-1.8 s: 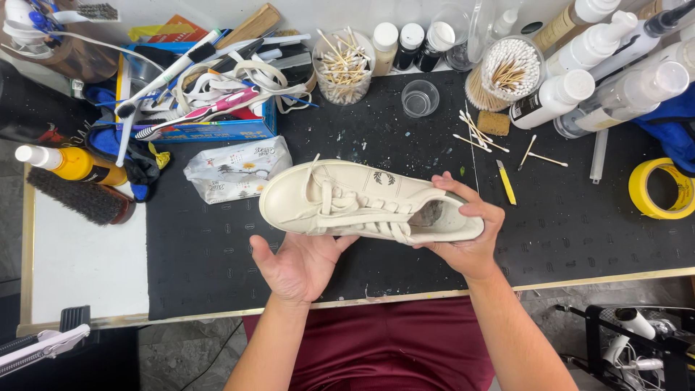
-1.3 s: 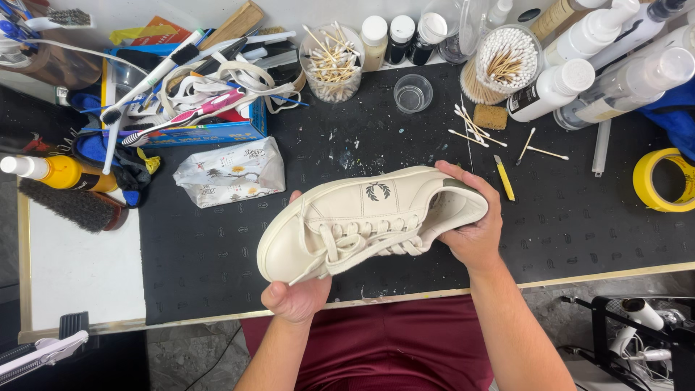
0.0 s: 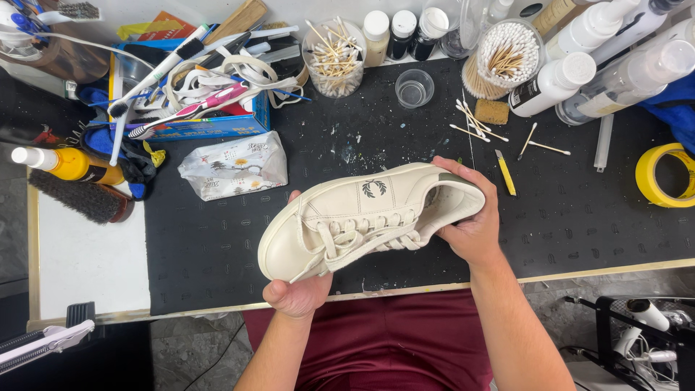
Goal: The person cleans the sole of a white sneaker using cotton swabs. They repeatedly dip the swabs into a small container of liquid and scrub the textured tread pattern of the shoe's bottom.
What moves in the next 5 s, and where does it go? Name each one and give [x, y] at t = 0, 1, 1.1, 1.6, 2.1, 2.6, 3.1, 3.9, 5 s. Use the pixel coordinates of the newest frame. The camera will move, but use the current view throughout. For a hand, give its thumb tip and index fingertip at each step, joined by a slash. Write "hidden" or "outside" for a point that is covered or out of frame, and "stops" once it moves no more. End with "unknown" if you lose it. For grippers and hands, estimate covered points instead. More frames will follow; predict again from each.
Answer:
white sneaker: [367, 218] [361, 185] [361, 196] [356, 226] [359, 211] [353, 221] [341, 215] [331, 199] [332, 199]
left hand: [278, 278]/[301, 183] [325, 174]/[370, 161] [338, 169]/[372, 158] [381, 198]/[400, 190] [324, 286]/[303, 203] [298, 251]/[267, 184] [367, 221]/[324, 120] [364, 225]/[363, 171] [369, 218]/[367, 169]
right hand: [415, 225]/[461, 170] [409, 231]/[396, 219] [424, 214]/[410, 191] [435, 196]/[433, 160] [438, 185]/[439, 158] [435, 234]/[428, 182] [337, 309]/[344, 243] [497, 166]/[505, 156] [468, 145]/[466, 122]

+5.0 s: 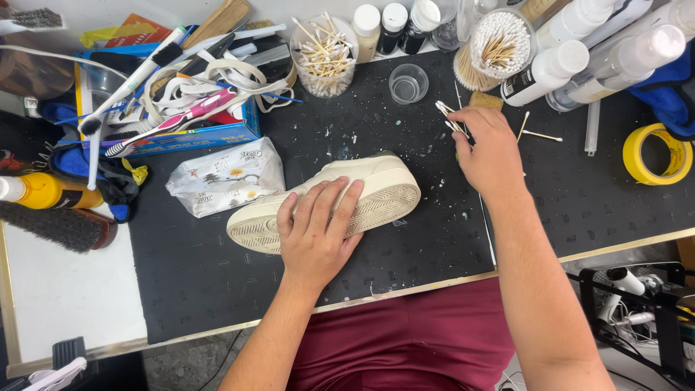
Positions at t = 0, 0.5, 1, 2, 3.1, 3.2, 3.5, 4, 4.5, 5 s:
small clear plastic cup: [408, 84] [408, 84] [400, 85] [393, 99] stops
yellow utility knife: hidden [521, 174] [511, 163] stops
small bunch of cotton swabs: [453, 119] [445, 136] [447, 139] [452, 144] stops
larger bunch of cotton swabs: hidden hidden hidden hidden [504, 37] [504, 35] [514, 31] [541, 31] [487, 119] [452, 142]
right hand: [455, 136]/[453, 114] [444, 144]/[443, 126] [391, 112]/[403, 69] [476, 47]/[485, 37] [499, 39]/[500, 27] [504, 37]/[503, 27] [517, 29]/[519, 24] [548, 35]/[550, 29] [504, 125]/[513, 118] [459, 157]/[465, 154]

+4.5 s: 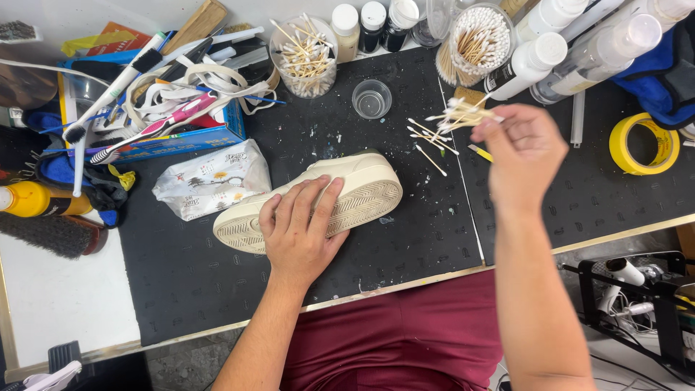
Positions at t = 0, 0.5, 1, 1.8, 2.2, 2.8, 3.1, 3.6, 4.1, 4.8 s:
white sneaker: [309, 203] [309, 202] [311, 202] [312, 202] [311, 198] [316, 201] [309, 198] [300, 191] [299, 187] [293, 198]
small bunch of cotton swabs: [431, 140] [431, 140] [427, 149] [434, 150] [408, 140] stops
larger bunch of cotton swabs: [462, 114] [430, 138] [426, 146] [432, 148] [405, 139] stops
single cotton swab: hidden hidden hidden [451, 124] [454, 119] [471, 142] [421, 119] [378, 90] [383, 89] [413, 152]
left hand: [351, 217]/[342, 168] [349, 218]/[342, 168] [351, 217]/[344, 169] [353, 219]/[343, 172] [348, 219]/[339, 175] [358, 236]/[341, 161] [350, 235]/[347, 154] [351, 208]/[347, 148] [351, 195]/[344, 140] [347, 198]/[312, 164]
right hand: [488, 119]/[497, 111] [446, 153]/[451, 150] [426, 164]/[416, 128] [435, 168]/[442, 137] [454, 148]/[459, 132] [472, 143]/[477, 143] [423, 123]/[423, 110] [376, 91]/[378, 90] [387, 97]/[386, 87] [408, 154]/[408, 150]

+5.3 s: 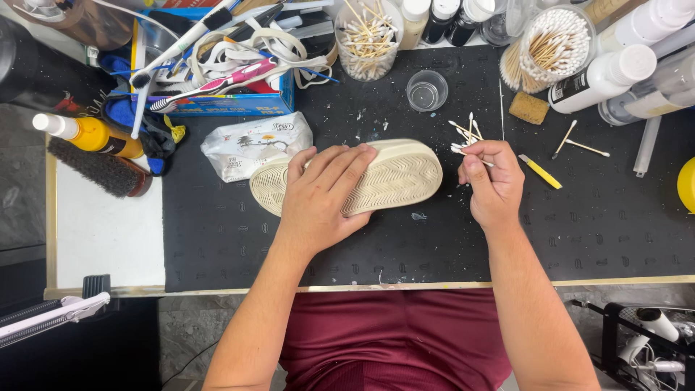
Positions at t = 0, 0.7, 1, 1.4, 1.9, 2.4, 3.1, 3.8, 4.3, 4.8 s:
white sneaker: [347, 178] [358, 191] [357, 192] [347, 184] [352, 197] [350, 186] [323, 175] [322, 180] stops
single cotton swab: [474, 159] [449, 159] [452, 159] [440, 208] [460, 170] [442, 156] [437, 84] [435, 155] [423, 157] [420, 157]
left hand: [374, 208]/[380, 140] [337, 228]/[262, 146] [332, 236]/[237, 154] [317, 188]/[296, 123] [373, 175]/[407, 134] [387, 194]/[380, 134] [357, 209]/[354, 123] [359, 211]/[358, 139] stops
right hand: [471, 157]/[470, 152] [451, 160]/[448, 155] [458, 163]/[454, 161] [441, 217]/[435, 212] [459, 171]/[459, 164] [445, 161]/[444, 157] [433, 85]/[437, 86] [434, 160]/[430, 154] [418, 160]/[417, 155] [414, 165]/[414, 158]

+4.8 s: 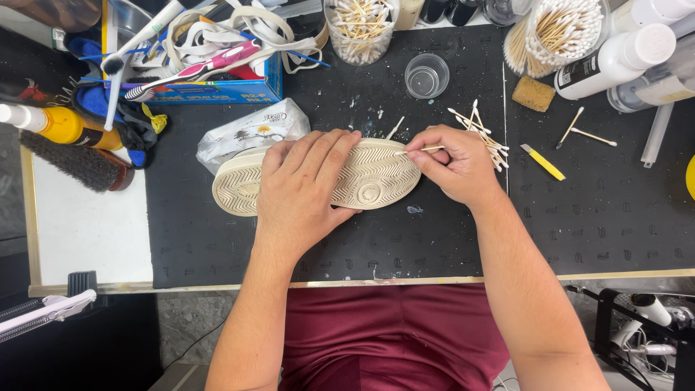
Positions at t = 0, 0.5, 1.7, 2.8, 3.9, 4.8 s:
single cotton swab: [419, 150] [418, 154] [418, 151] [432, 81] [429, 139] [415, 154]
right hand: [412, 158]/[412, 151] [412, 158]/[411, 150] [413, 156]/[411, 149] [424, 82]/[429, 82] [427, 139]/[426, 136] [406, 158]/[409, 153]

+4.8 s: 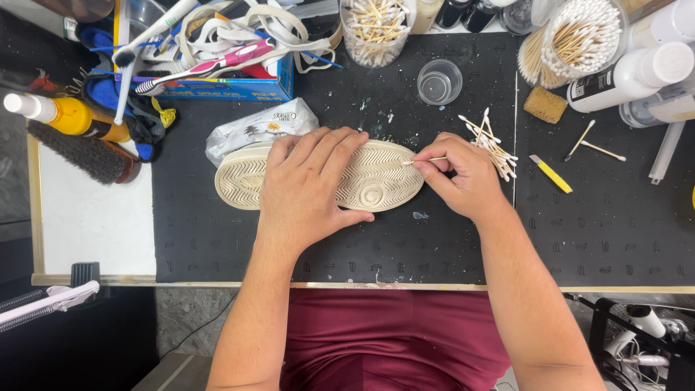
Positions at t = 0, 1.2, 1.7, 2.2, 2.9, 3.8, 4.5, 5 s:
single cotton swab: [426, 161] [425, 158] [426, 158] [428, 161] [427, 155] [464, 106] [447, 131] [430, 149]
left hand: [370, 225]/[361, 132] [372, 223]/[360, 131] [375, 222]/[364, 133] [375, 222]/[363, 131] [376, 221]/[365, 130] [376, 220]/[364, 129] [382, 211]/[365, 114] [381, 220]/[367, 115]
right hand: [417, 164]/[420, 159] [415, 164]/[421, 158] [414, 163]/[420, 156] [417, 164]/[422, 158] [418, 161]/[421, 155] [454, 106]/[457, 106] [436, 131]/[435, 129] [421, 153]/[420, 149]

